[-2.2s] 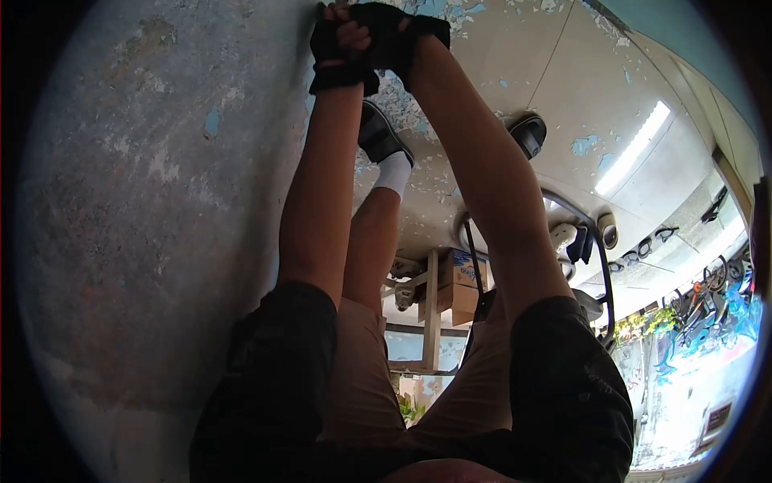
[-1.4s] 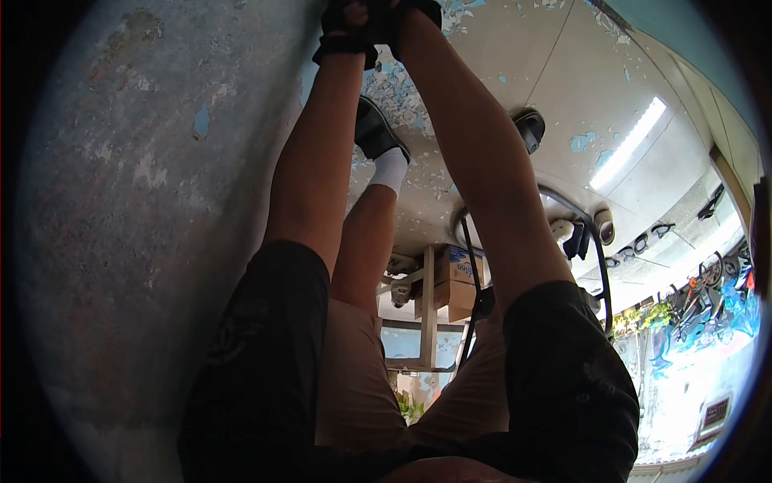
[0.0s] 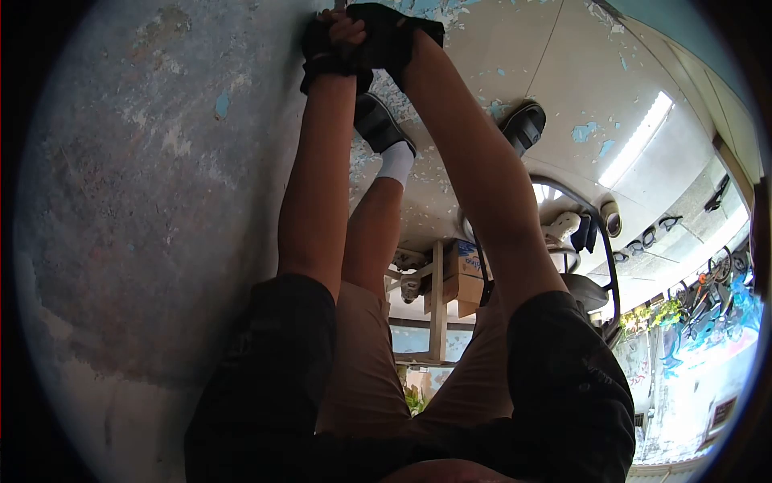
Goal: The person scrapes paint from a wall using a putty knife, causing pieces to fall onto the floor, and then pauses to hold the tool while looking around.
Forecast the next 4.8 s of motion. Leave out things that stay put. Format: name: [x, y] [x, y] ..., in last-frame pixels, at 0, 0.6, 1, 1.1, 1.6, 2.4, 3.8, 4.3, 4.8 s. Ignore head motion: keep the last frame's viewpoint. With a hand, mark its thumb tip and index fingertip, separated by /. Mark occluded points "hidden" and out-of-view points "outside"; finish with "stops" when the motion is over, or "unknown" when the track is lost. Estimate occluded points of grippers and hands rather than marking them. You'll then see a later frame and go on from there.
metal putty knife with dark handle: [339, 8] [335, 35] [430, 110] [460, 121] [614, 429] hidden outside [429, 137] [333, 14]
left hand: [331, 15]/[346, 14] [344, 30]/[359, 29] [444, 100]/[469, 106] [465, 115]/[490, 122] [590, 413]/[665, 388] unknown
right hand: [339, 10]/[340, 14] [359, 31]/[359, 34] [469, 141]/[455, 144] [487, 195]/[474, 173] [590, 439]/[640, 422] unknown

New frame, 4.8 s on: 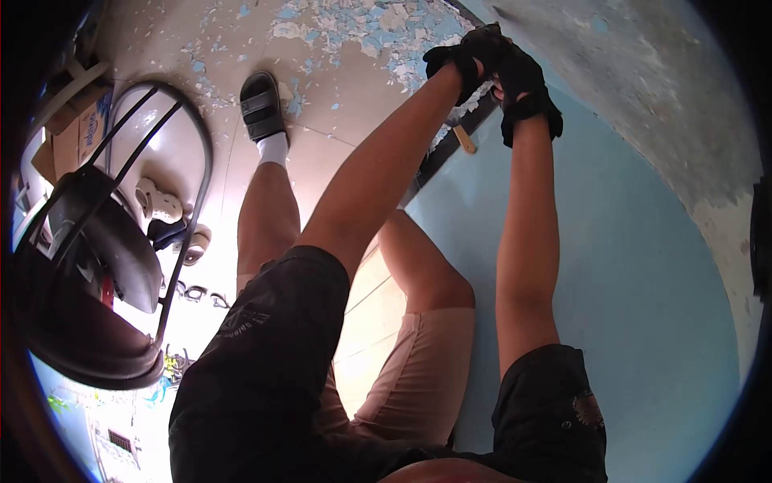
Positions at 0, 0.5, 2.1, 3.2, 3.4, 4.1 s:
metal putty knife with dark handle: [492, 31] [495, 32] [461, 7] outside outside outside
left hand: [502, 54]/[504, 46] [499, 40]/[503, 39] [479, 10]/[482, 10] [498, 28]/[493, 24] [494, 24]/[490, 19] [473, 0]/outside
right hand: [483, 62]/[490, 42] [490, 45]/[489, 42] [465, 29]/[465, 22] [482, 27]/[485, 24] [479, 12]/[482, 31] outside/[452, 8]

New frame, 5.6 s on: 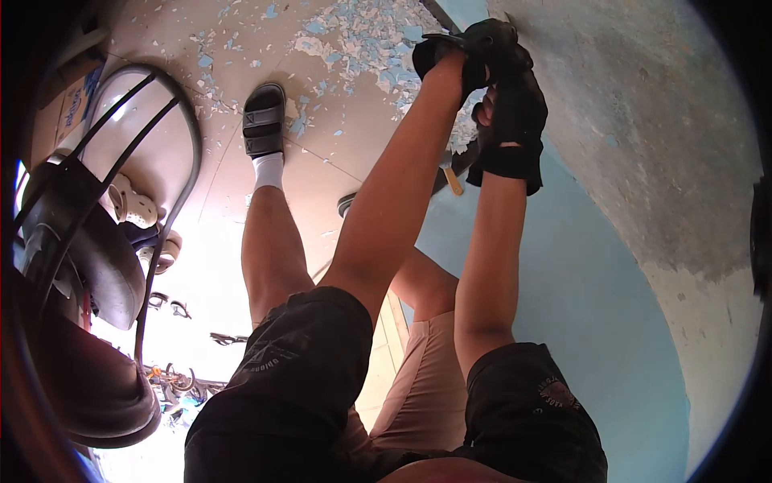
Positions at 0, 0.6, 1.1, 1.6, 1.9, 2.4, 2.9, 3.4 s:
metal putty knife with dark handle: [510, 25] [491, 25] [507, 37] [486, 32] [485, 40] [484, 52] [500, 53] [477, 38]
left hand: [494, 54]/[495, 49] [489, 56]/[489, 53] [503, 65]/[499, 61] [489, 55]/[483, 51] [472, 57]/[473, 48] [501, 76]/[496, 69] [508, 71]/[503, 64] [502, 71]/[497, 67]
right hand: [486, 58]/[484, 61] [469, 65]/[474, 66] [497, 70]/[487, 67] [471, 55]/[471, 55] [467, 58]/[462, 58] [476, 86]/[480, 75] [490, 79]/[497, 80] [480, 72]/[483, 82]

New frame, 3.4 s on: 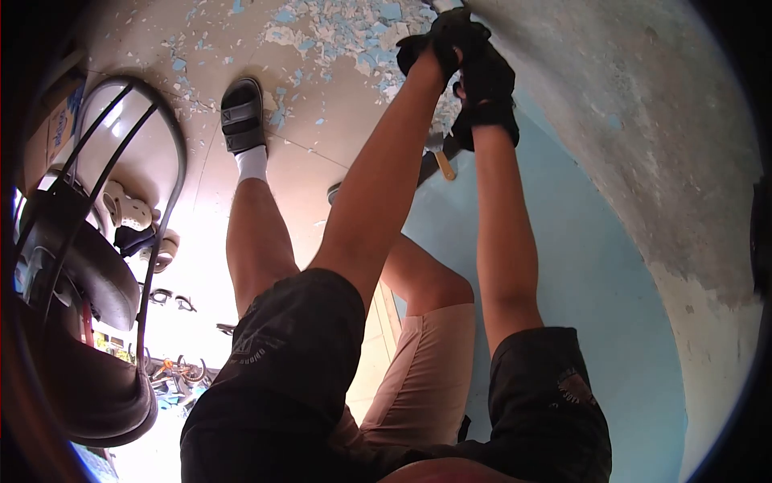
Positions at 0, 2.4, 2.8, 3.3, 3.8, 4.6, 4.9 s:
metal putty knife with dark handle: [454, 8] [431, 14] [496, 43] [484, 32] [485, 32] [470, 21] [469, 19]
left hand: [486, 44]/[480, 40] [438, 42]/[437, 36] [507, 61]/[497, 59] [503, 62]/[496, 59] [494, 58]/[489, 55] [487, 49]/[487, 44] [481, 46]/[478, 40]
right hand: [460, 46]/[465, 57] [421, 34]/[417, 39] [488, 72]/[484, 78] [479, 81]/[489, 56] [464, 64]/[476, 51] [461, 52]/[468, 42] [456, 64]/[467, 43]

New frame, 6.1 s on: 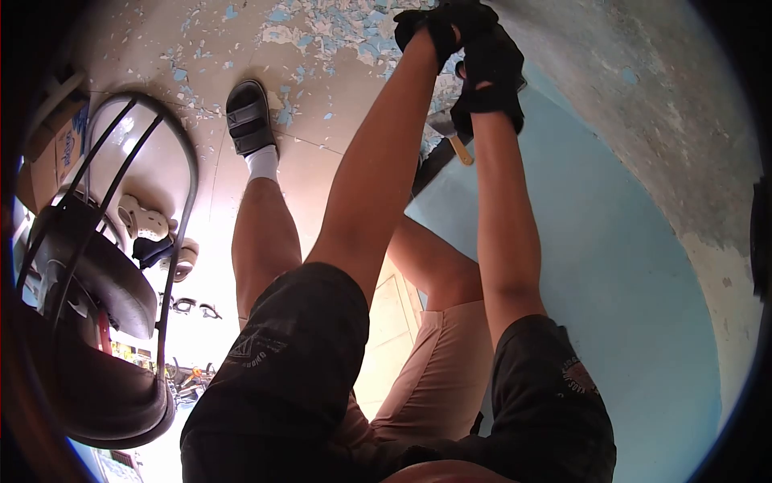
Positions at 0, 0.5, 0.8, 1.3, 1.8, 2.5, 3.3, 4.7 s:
metal putty knife with dark handle: hidden [420, 34] [438, 72] outside outside outside outside hidden
right hand: [454, 51]/[462, 25] [419, 51]/[415, 54] [428, 112]/[434, 86] [446, 13]/outside [424, 6]/outside [405, 0]/outside outside outside

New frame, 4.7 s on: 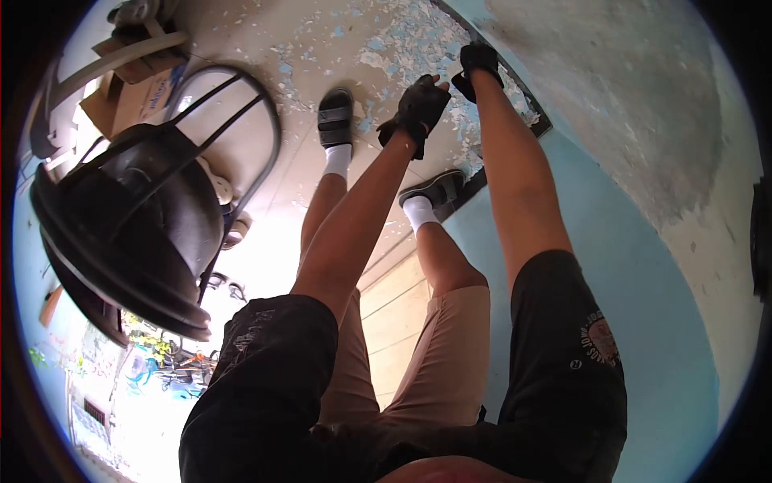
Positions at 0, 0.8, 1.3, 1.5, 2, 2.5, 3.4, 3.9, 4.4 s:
metal putty knife with dark handle: hidden [575, 396] outside outside outside outside outside outside [332, 477]
left hand: [444, 88]/[436, 81] [488, 455]/[520, 396] outside outside outside outside outside outside [318, 482]/[320, 473]
right hand: [466, 47]/[469, 46] [526, 427]/[562, 387] outside outside outside outside outside outside/[284, 478] [318, 472]/[320, 468]

